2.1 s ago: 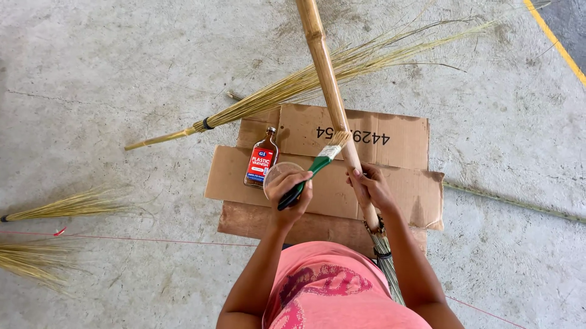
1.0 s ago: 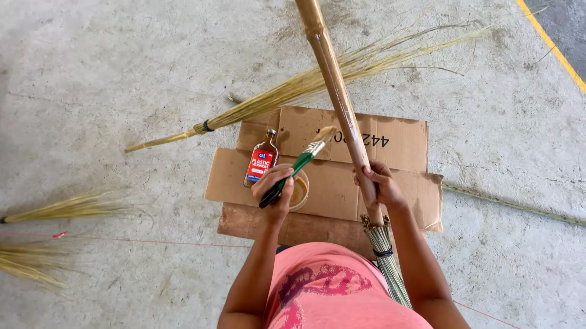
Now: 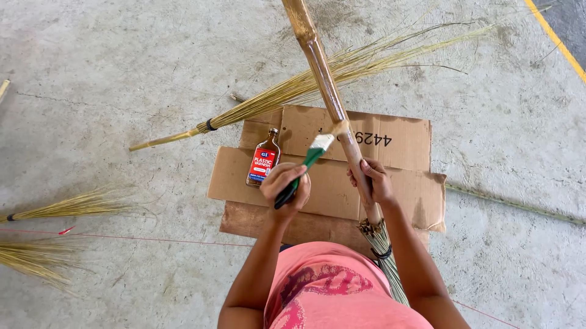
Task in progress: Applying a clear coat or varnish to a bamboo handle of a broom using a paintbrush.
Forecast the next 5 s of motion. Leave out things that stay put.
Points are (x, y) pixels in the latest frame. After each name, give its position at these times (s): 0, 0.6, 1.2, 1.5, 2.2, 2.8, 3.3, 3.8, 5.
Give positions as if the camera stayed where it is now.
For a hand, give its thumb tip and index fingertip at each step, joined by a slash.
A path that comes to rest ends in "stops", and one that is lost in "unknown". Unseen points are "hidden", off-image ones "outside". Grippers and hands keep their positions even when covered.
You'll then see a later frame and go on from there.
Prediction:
green-handled paintbrush: (311, 159) (314, 160) (309, 164) (322, 173) (313, 168) (325, 161) (312, 158) (304, 154) (302, 141)
left hand: (304, 174)/(302, 166) (303, 172)/(304, 167) (304, 178)/(303, 172) (317, 189)/(317, 180) (302, 183)/(302, 175) (317, 174)/(319, 167) (305, 171)/(305, 163) (300, 167)/(298, 160) (308, 145)/(305, 144)
right hand: (365, 161)/(352, 165) (361, 164)/(351, 161) (363, 161)/(351, 162) (355, 164)/(345, 163) (353, 170)/(358, 159) (365, 154)/(352, 156) (367, 153)/(355, 156) (369, 152)/(356, 154) (366, 228)/(401, 198)

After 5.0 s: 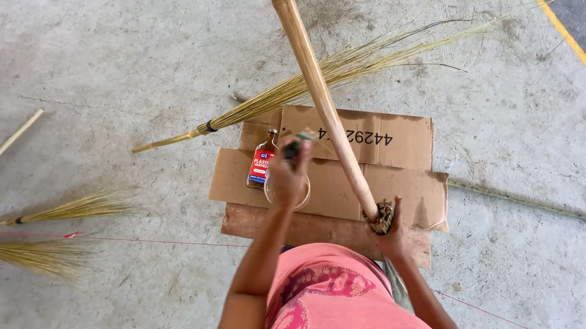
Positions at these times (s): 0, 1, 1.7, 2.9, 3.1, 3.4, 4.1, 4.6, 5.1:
broom with thick bamboo handle: (345, 154) (345, 146) (340, 146) (341, 148) (346, 146) (345, 147) (342, 144) (335, 141) (336, 146)
green-handled paintbrush: (299, 142) (284, 180) (243, 162) (282, 135) (269, 126) (279, 134) (277, 138) (261, 136) (267, 134)
left hand: (305, 145)/(302, 145) (287, 181)/(288, 174) (222, 169)/(224, 162) (274, 142)/(271, 134) (262, 137)/(258, 128) (272, 146)/(269, 136) (270, 150)/(265, 139) (250, 152)/(247, 142) (255, 147)/(250, 137)
right hand: (368, 227)/(404, 195) (366, 206)/(380, 186) (364, 210)/(378, 189) (365, 215)/(375, 188) (367, 218)/(372, 199) (366, 215)/(361, 196) (376, 216)/(367, 196) (361, 213)/(370, 188) (358, 224)/(363, 195)

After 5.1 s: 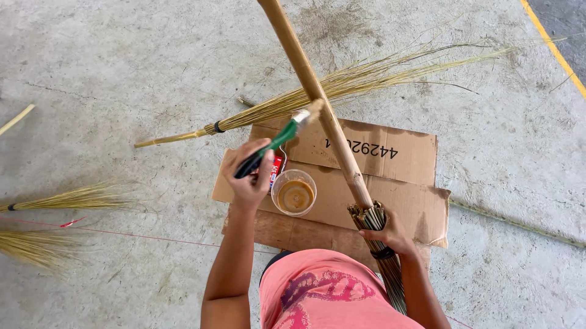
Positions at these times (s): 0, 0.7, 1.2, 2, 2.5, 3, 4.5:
green-handled paintbrush: (282, 137) (262, 98) (285, 175) (281, 186) (258, 147) (281, 148) (281, 139)
left hand: (269, 149)/(266, 139) (261, 112)/(257, 104) (287, 168)/(285, 168) (280, 184)/(279, 183) (239, 154)/(238, 144) (269, 161)/(266, 152) (276, 153)/(273, 143)
right hand: (361, 234)/(367, 206) (361, 231)/(370, 205) (350, 228)/(365, 202) (352, 220)/(364, 201) (355, 221)/(371, 202) (358, 223)/(371, 202) (378, 231)/(351, 223)

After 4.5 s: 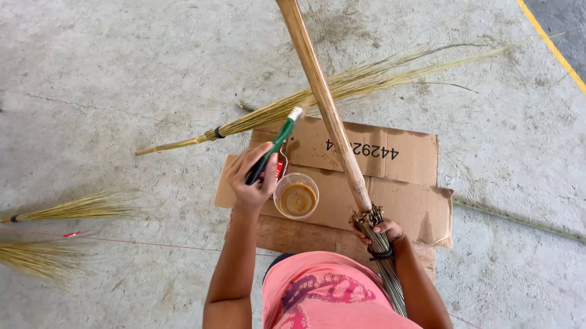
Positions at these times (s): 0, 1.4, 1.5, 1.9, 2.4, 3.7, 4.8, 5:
broom with thick bamboo handle: (350, 163) (342, 159) (342, 161) (317, 169) (330, 152) (336, 155) (341, 157) (343, 157)
green-handled paintbrush: (279, 141) (284, 165) (274, 164) (241, 174) (281, 167) (278, 157) (275, 173) (284, 173)
left hand: (274, 155)/(271, 145) (271, 177)/(268, 170) (261, 177)/(260, 169) (223, 190)/(222, 182) (275, 181)/(270, 170) (267, 168)/(265, 161) (264, 183)/(261, 175) (270, 184)/(269, 177)
right hand: (378, 231)/(351, 224) (354, 222)/(358, 208) (363, 221)/(364, 205) (360, 236)/(353, 204) (348, 219)/(350, 188) (370, 218)/(353, 202) (379, 213)/(349, 202) (379, 213)/(350, 202)

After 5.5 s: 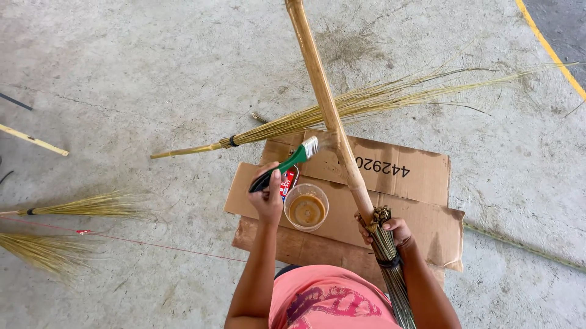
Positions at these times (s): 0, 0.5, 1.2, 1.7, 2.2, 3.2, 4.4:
green-handled paintbrush: (293, 161) (316, 176) (314, 169) (310, 162) (307, 172) (310, 174) (300, 202)
left hand: (276, 172)/(276, 165) (305, 182)/(304, 175) (309, 178)/(307, 171) (304, 176)/(303, 168) (298, 181)/(297, 174) (302, 180)/(299, 173) (304, 206)/(304, 199)
right hand: (387, 227)/(357, 217) (383, 226)/(366, 205) (367, 244)/(362, 218) (374, 235)/(375, 205) (365, 244)/(357, 216) (365, 233)/(365, 203) (368, 228)/(375, 205)

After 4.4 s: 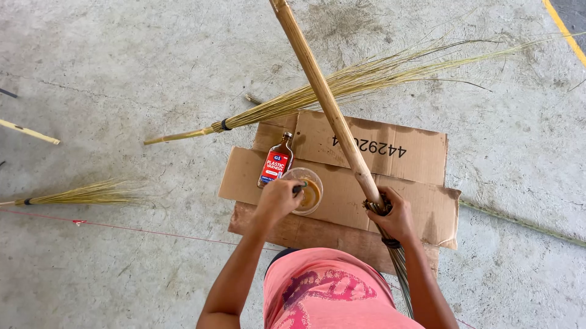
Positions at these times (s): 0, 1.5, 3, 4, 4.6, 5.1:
broom with thick bamboo handle: (353, 155) (470, 144) (401, 155) (412, 148) (415, 146) (412, 138)
green-handled paintbrush: (299, 188) (292, 199) stops
broom with spotted handle: hidden hidden (130, 303) hidden hidden (225, 261)
left hand: (302, 192)/(302, 185) (194, 239)/(184, 234) (190, 266)/(174, 263) unknown
right hand: (368, 212)/(374, 189) (441, 210)/(459, 200) (402, 208)/(416, 189) (407, 207)/(422, 188) (409, 202)/(427, 184) (409, 197)/(426, 181)

